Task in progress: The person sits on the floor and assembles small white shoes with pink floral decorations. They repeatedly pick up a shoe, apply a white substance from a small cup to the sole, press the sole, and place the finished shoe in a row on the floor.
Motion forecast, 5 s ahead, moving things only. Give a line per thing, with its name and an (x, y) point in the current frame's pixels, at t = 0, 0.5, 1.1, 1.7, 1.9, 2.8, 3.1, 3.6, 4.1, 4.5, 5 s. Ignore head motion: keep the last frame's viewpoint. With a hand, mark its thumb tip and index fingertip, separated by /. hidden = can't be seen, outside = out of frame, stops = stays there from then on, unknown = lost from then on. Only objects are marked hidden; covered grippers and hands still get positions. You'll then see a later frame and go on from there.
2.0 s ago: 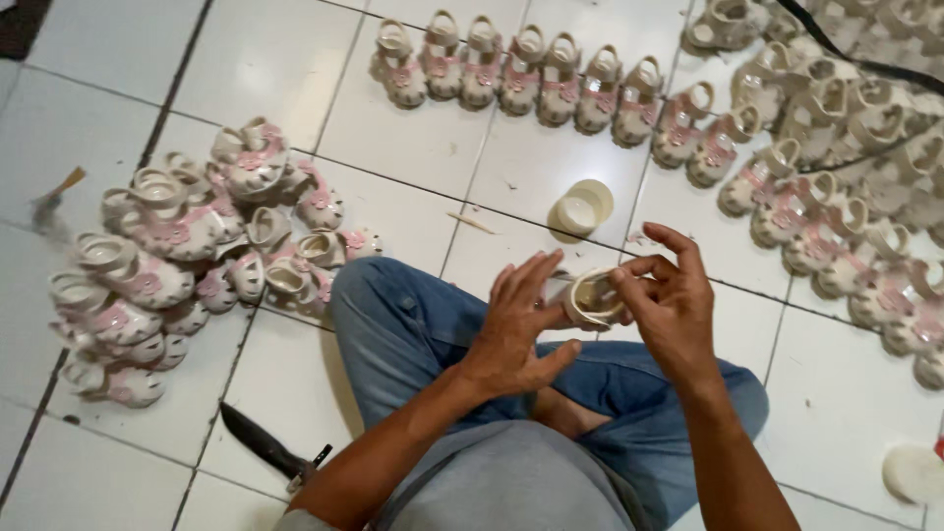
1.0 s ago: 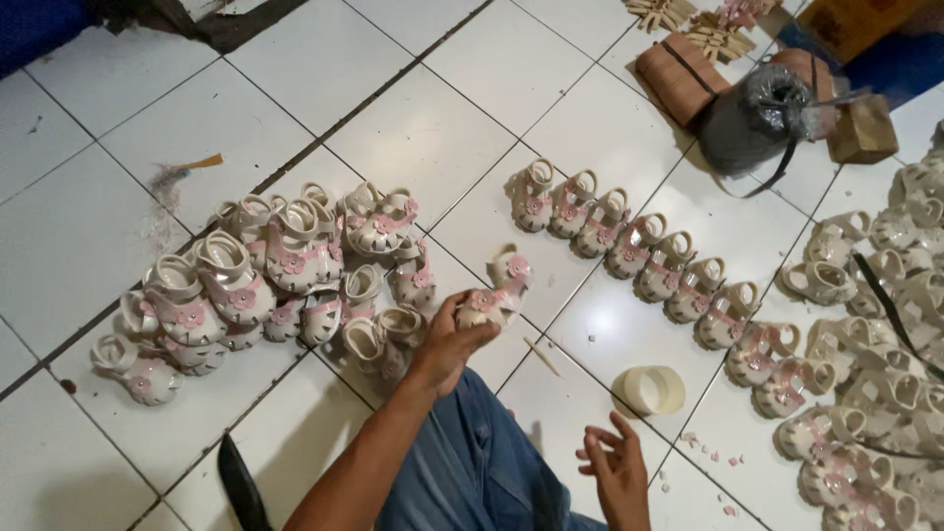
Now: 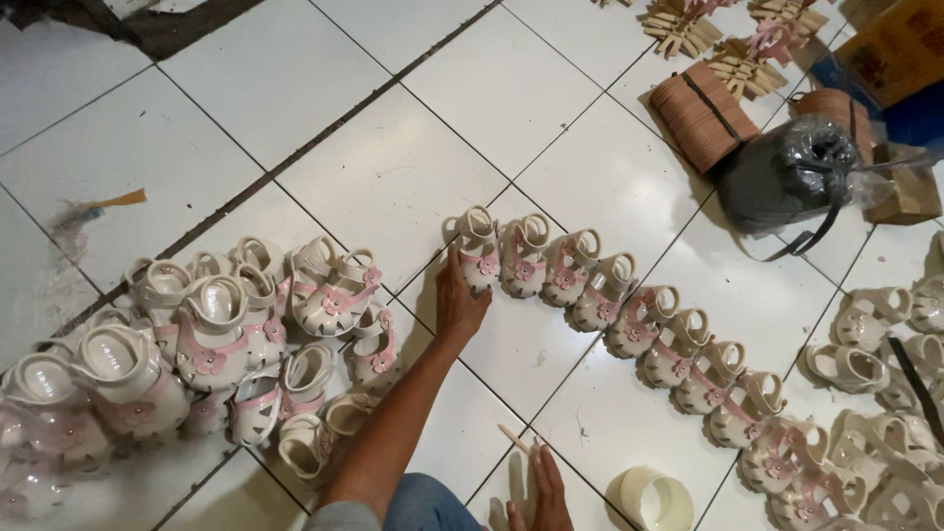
white shoe with pink flowers: (339, 295) (339, 295) (351, 306) outside outside outside outside outside outside outside outside
left hand: (498, 284)/(447, 224) (497, 277)/(454, 221) (376, 335)/(343, 277) outside outside outside outside outside outside outside outside
right hand: (495, 479)/(532, 425) (497, 480)/(531, 428) (519, 479)/(564, 430) outside outside outside outside outside outside outside outside

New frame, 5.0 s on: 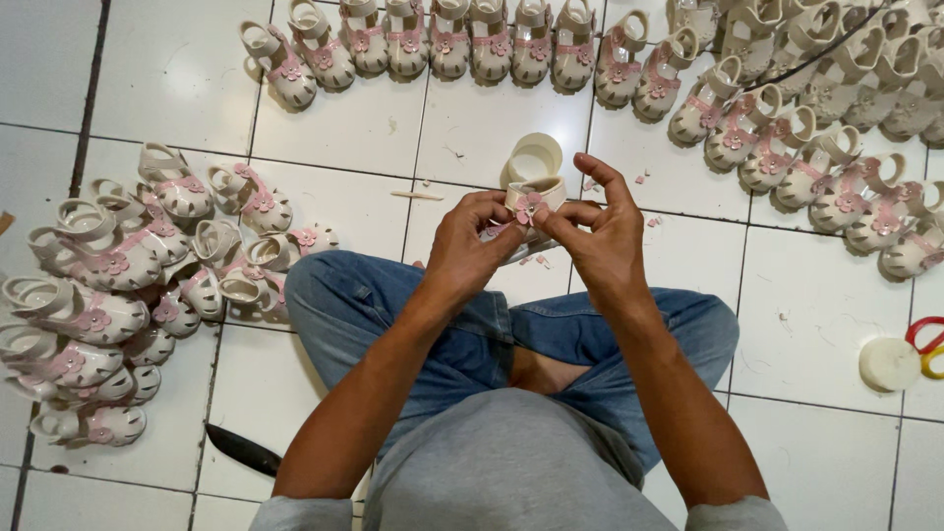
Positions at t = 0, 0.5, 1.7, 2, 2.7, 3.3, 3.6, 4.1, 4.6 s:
white shoe with pink flowers: (521, 221) (514, 229) (463, 283) (451, 284) (456, 291) (467, 313) (470, 316) (467, 323) (462, 320)
left hand: (522, 228)/(516, 229) (514, 235)/(505, 234) (473, 269)/(473, 272) (459, 262)/(461, 262) (477, 269)/(476, 275) (492, 298)/(491, 299) stops
right hand: (539, 215)/(576, 161) (538, 235)/(579, 164) (525, 213)/(541, 172) (505, 186)/(525, 157) (541, 280)/(513, 256) (543, 306)/(510, 286) (542, 307)/(509, 290) (535, 303)/(500, 296) (532, 311)/(500, 296)

